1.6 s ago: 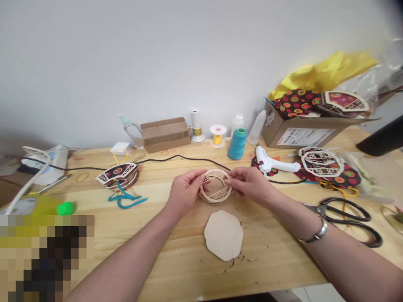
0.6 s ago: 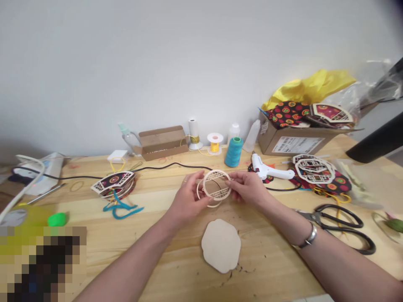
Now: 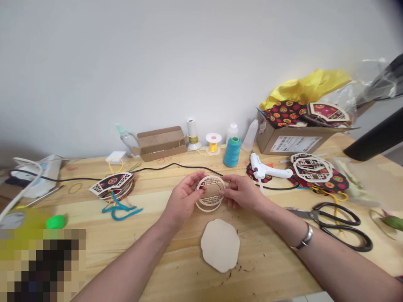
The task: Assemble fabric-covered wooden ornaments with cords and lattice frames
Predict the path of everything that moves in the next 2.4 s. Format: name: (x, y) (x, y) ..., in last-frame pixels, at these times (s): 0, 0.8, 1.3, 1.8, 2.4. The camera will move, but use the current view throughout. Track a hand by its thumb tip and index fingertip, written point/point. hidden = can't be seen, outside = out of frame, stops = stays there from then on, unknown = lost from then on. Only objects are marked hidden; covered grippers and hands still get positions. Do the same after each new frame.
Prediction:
round wooden lattice frame: (212, 190) (213, 180) (214, 182) (217, 182) (219, 183)
plain wooden ring: (209, 197) (213, 184) stops
left hand: (206, 189)/(205, 173) (208, 183)/(208, 183) (210, 185)/(210, 183) (213, 189)/(215, 184) (210, 188)/(216, 185)
right hand: (218, 191)/(216, 183) (223, 180)/(226, 184) (223, 182)/(223, 184) (223, 179)/(221, 177) (226, 178)/(221, 176)

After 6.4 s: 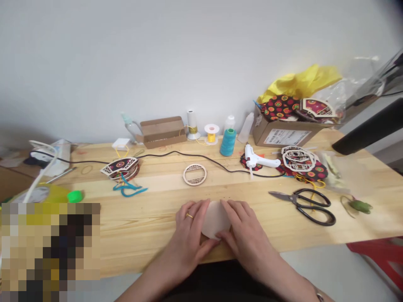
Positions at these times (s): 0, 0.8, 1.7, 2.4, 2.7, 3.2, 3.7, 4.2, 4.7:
plain scalloped wooden plate: (215, 220) (234, 173) (221, 216) (219, 220) (217, 220) (215, 216) (226, 209) (228, 208) (236, 184)
teal thread spool: (228, 142) (228, 142) (228, 142) (221, 142) (192, 138) (188, 137) stops
left hand: (212, 234)/(210, 203) (193, 200)/(192, 179) (210, 209)/(216, 209) (206, 214)/(211, 213) (206, 214)/(211, 216) (203, 209)/(207, 217) (211, 196)/(213, 199) (196, 183)/(194, 180) (191, 178)/(190, 176)
right hand: (224, 229)/(219, 204) (246, 182)/(237, 181) (228, 209)/(228, 222) (219, 147)/(221, 142) (191, 142)/(194, 138) (190, 155)/(194, 161) (235, 198)/(229, 201) (237, 198)/(231, 193) (245, 185)/(242, 187)

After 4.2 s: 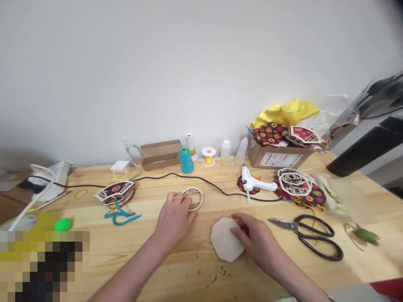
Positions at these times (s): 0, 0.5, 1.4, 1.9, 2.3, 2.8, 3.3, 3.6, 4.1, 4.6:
plain scalloped wooden plate: (227, 239) (234, 212) (243, 211) (196, 200) (194, 197) (200, 198) (200, 197) (200, 197) (212, 215) (204, 213)
left hand: (193, 209)/(192, 205) (189, 203)/(188, 201) (198, 206)/(196, 198) (186, 197)/(188, 201) (184, 196)/(185, 198) (190, 202)/(193, 198) (189, 200)/(193, 198) (189, 199)/(193, 199) (202, 214)/(203, 217) (203, 225)/(205, 217)
right hand: (236, 226)/(230, 220) (243, 212)/(240, 214) (248, 203)/(240, 201) (213, 227)/(216, 203) (186, 294)/(178, 263) (221, 237)/(228, 259) (221, 190)/(217, 184) (221, 190)/(225, 199) (230, 188)/(235, 198) (203, 216)/(215, 246)

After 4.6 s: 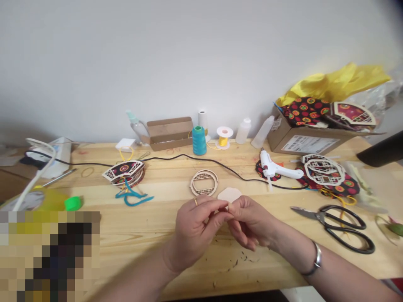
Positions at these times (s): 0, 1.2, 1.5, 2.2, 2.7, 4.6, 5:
left hand: (228, 213)/(230, 205) (219, 212)/(230, 210) (219, 208)/(225, 211) (229, 221)/(225, 187) (222, 218)/(224, 186) (207, 192)/(208, 187) (207, 191)/(208, 187)
right hand: (227, 203)/(240, 234) (226, 207)/(239, 229) (241, 287)/(244, 297) (241, 227)/(226, 183) (241, 222)/(225, 178) unknown

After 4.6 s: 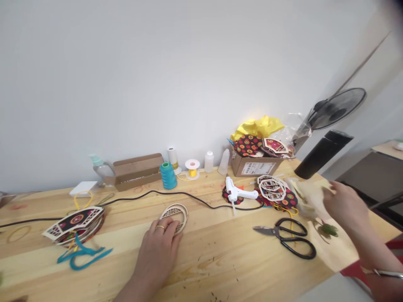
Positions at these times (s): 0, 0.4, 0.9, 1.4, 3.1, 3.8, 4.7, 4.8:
stack of octagonal lattice frames: (271, 188) (270, 188) (281, 180) (235, 213) (180, 226) (181, 231) (177, 233) (177, 233)
stack of patterned fabric panels with wooden frames: (285, 198) (285, 198) (285, 198) (285, 198) hidden (205, 262) stops
teal tassel with yellow cord: hidden hidden hidden (216, 224) (174, 267) (174, 267) (177, 271) (178, 266)
left hand: (177, 230)/(179, 224) (177, 229)/(179, 224) (176, 228)/(178, 223) (166, 223)/(169, 220) (180, 231)/(174, 209) (173, 222)/(177, 212) (180, 272)/(176, 266) (178, 270)/(176, 268)

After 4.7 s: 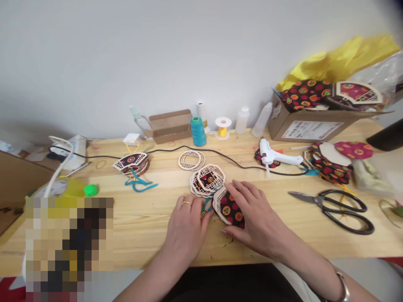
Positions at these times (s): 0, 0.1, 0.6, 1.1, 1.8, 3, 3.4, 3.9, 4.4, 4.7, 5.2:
round wooden lattice frame: (190, 160) (190, 160) (190, 160) (190, 160) (190, 160) (188, 160) (186, 160) (162, 156) stops
plain wooden ring: (193, 159) (193, 159) (193, 159) (193, 159) (193, 159) (193, 159) (193, 160) (168, 155) stops
stack of octagonal lattice frames: (208, 180) (208, 180) (208, 180) (208, 180) (208, 180) (208, 180) (208, 180) (208, 180) (207, 179) (207, 179) (201, 175)
stack of patterned fabric panels with wooden frames: (230, 206) (230, 207) (235, 201) (239, 198) (239, 198) (234, 200) (235, 201) (238, 200) (236, 199) (239, 198) (259, 183)
teal tassel with yellow cord: (207, 207) (207, 205) (206, 203) (221, 227) (211, 206) hidden hidden hidden (159, 195) stops
left hand: (209, 209)/(205, 204) (207, 207)/(205, 206) (198, 207)/(199, 213) (215, 225)/(217, 233) (189, 209)/(193, 208) (190, 175)/(193, 166) (186, 168)/(189, 167) (170, 167)/(171, 157) (208, 187)/(219, 176) (214, 193)/(216, 178) (208, 187)/(210, 176)
right hand: (228, 225)/(225, 185) (227, 223)/(225, 186) (229, 210)/(230, 184) (225, 233)/(216, 233) (240, 208)/(236, 211) (230, 222)/(234, 181) (231, 220)/(235, 180) (234, 218)/(239, 179) (235, 214)/(236, 180) (237, 208)/(242, 178) (254, 192)/(262, 170)

